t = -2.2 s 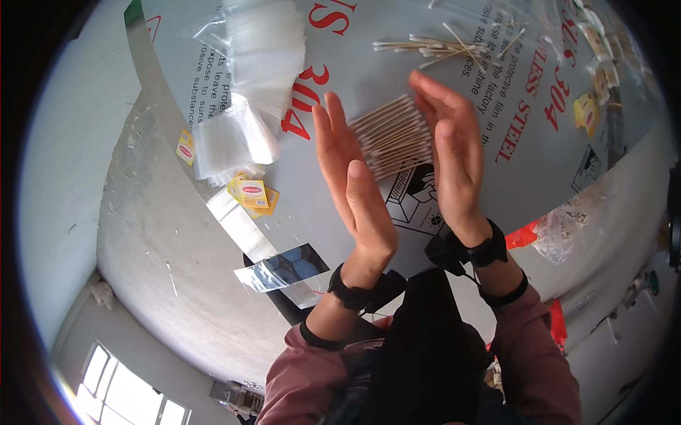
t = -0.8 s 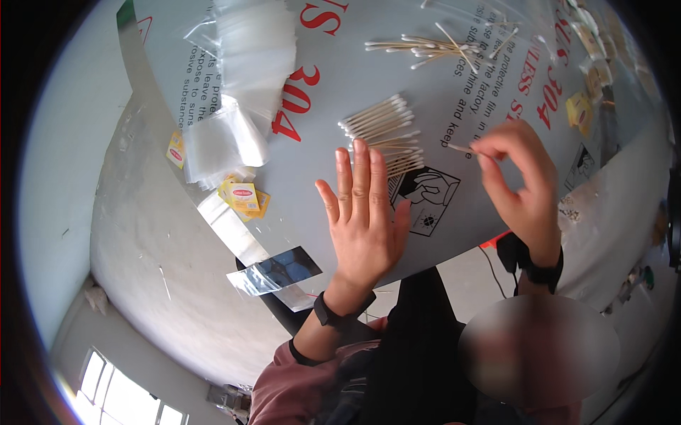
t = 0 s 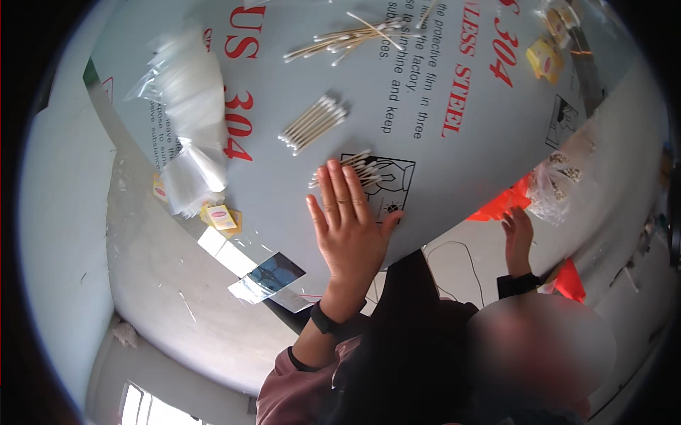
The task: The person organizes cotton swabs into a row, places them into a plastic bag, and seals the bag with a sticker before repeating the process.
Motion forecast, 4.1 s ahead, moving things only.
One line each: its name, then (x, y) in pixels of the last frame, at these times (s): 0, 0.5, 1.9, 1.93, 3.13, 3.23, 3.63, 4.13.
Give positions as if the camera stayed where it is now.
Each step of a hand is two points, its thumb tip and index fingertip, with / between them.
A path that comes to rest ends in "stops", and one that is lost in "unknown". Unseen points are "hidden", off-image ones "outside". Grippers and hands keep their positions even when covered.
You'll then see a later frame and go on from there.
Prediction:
row of wooden cotton swabs: (347, 173) (336, 158) (344, 164) (344, 165) (341, 162) (341, 161) (341, 159) (340, 156)
left hand: (402, 207)/(342, 165) (399, 175)/(324, 138) unknown
right hand: (515, 211)/(514, 205) (455, 204)/(460, 188) (392, 153)/(372, 148) (391, 152)/(371, 147) (371, 115)/(345, 113) (371, 116)/(347, 114) (369, 118)/(350, 118) (371, 112)/(345, 104)

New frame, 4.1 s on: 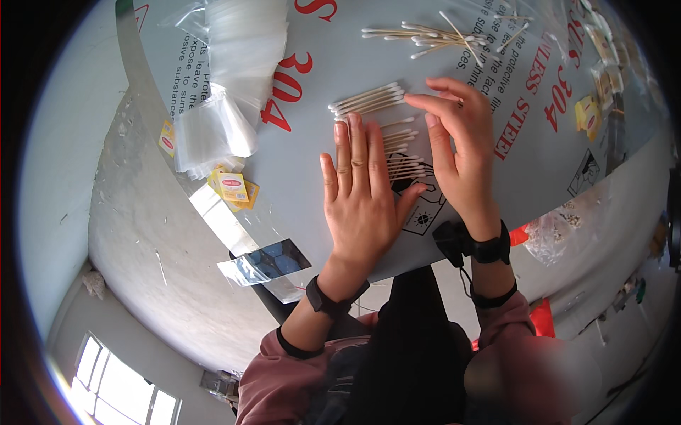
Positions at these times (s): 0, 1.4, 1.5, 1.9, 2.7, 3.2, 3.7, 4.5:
right hand: (431, 118)/(414, 102) (451, 162)/(438, 169) (451, 162)/(437, 169) (449, 163)/(435, 169) (439, 163)/(420, 154) (438, 160)/(419, 150) (439, 150)/(422, 136) (451, 124)/(448, 116)

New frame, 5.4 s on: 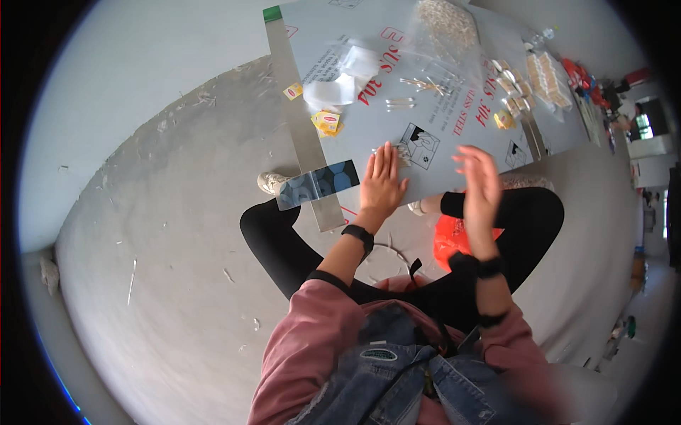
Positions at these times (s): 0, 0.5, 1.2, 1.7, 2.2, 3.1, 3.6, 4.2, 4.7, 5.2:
row of wooden cotton swabs: (393, 155) (365, 170) (359, 170) (359, 173) (356, 170) (352, 172) (354, 174) (352, 173) (357, 173) (341, 179)
left hand: (406, 179)/(393, 148) (382, 186)/(372, 159) (340, 160)/(328, 141) (325, 174)/(311, 156) (341, 164)/(325, 145) (334, 156)/(322, 137) (312, 175)/(300, 154) (333, 159)/(321, 140) (304, 166)/(286, 148) (318, 205)/(307, 167)
right hand: (474, 160)/(465, 149) (384, 144)/(376, 140) (372, 142)/(365, 141) (357, 148)/(360, 130) (357, 145)/(355, 126) (351, 154)/(346, 132) (346, 153)/(348, 132) (349, 152)/(349, 132) (350, 152)/(352, 131) (336, 157)/(335, 137)

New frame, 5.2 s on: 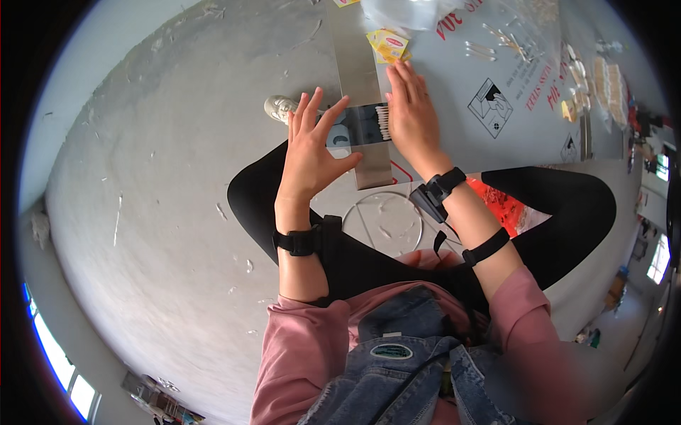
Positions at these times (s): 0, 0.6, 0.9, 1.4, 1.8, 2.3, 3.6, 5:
row of wooden cotton swabs: (389, 122) (385, 123) (383, 124) (376, 124) (375, 121) (368, 123) (366, 123) (356, 126)

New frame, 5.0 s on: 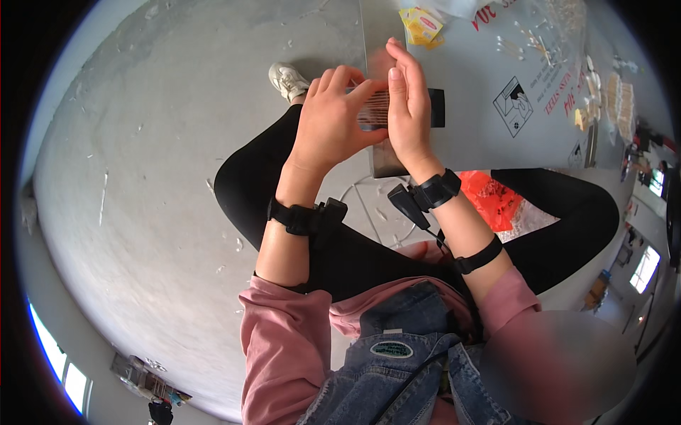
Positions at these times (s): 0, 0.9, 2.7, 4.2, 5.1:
yellow label sticker: (426, 24) (426, 24) (426, 23) (411, 109) (401, 104)
left hand: (380, 127)/(381, 85) (408, 138)/(371, 79) (337, 99)/(338, 113) (344, 90)/(339, 99) (352, 94)/(344, 101)
right hand: (392, 70)/(390, 45) (517, 109)/(520, 87) (420, 30)/(439, 23) (415, 107)/(425, 101) (406, 100)/(416, 97)

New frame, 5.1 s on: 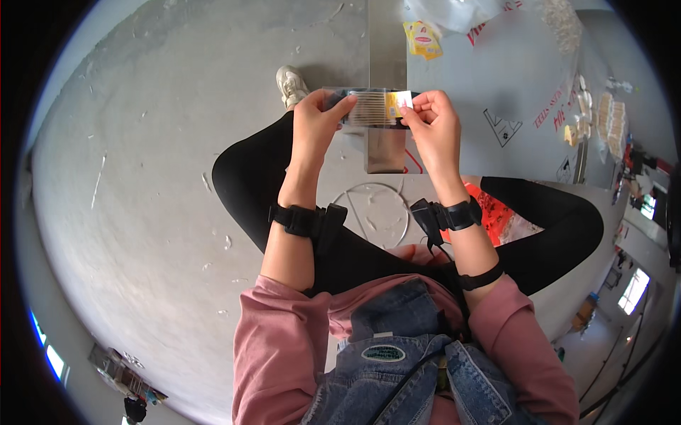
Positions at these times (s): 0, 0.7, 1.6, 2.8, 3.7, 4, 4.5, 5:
row of wooden cotton swabs: (370, 107) (388, 104) (374, 109) stops
small bunch of cotton swabs: (502, 64) (502, 64) (502, 64) (502, 64) (502, 64) (502, 64) (497, 68) (498, 90)
loose pile of cotton swabs: (529, 61) (529, 61) (529, 61) (529, 61) (529, 61) (529, 61) (519, 61) (497, 78)
clear plastic bag: (363, 107) (381, 103) (366, 108) (368, 107) (352, 107) (366, 107) stops
dark blue patterned card: (377, 109) (389, 101) (384, 108) (385, 106) (403, 109) (395, 108) stops
yellow label sticker: (399, 104) (404, 101) (379, 109) (376, 109) stops
left hand: (354, 96)/(346, 102) (367, 94)/(354, 100) (356, 96)/(346, 104) (358, 98)/(348, 103) (419, 107)/(431, 81) (483, 125)/(496, 103) (482, 74)/(493, 64) (480, 98)/(491, 83)
right hand: (404, 105)/(413, 103) (408, 101)/(413, 104) (396, 112)/(396, 113) (408, 116)/(391, 114) (613, 238)/(618, 221) (591, 192)/(595, 183) (524, 74)/(527, 62) (505, 100)/(509, 89)

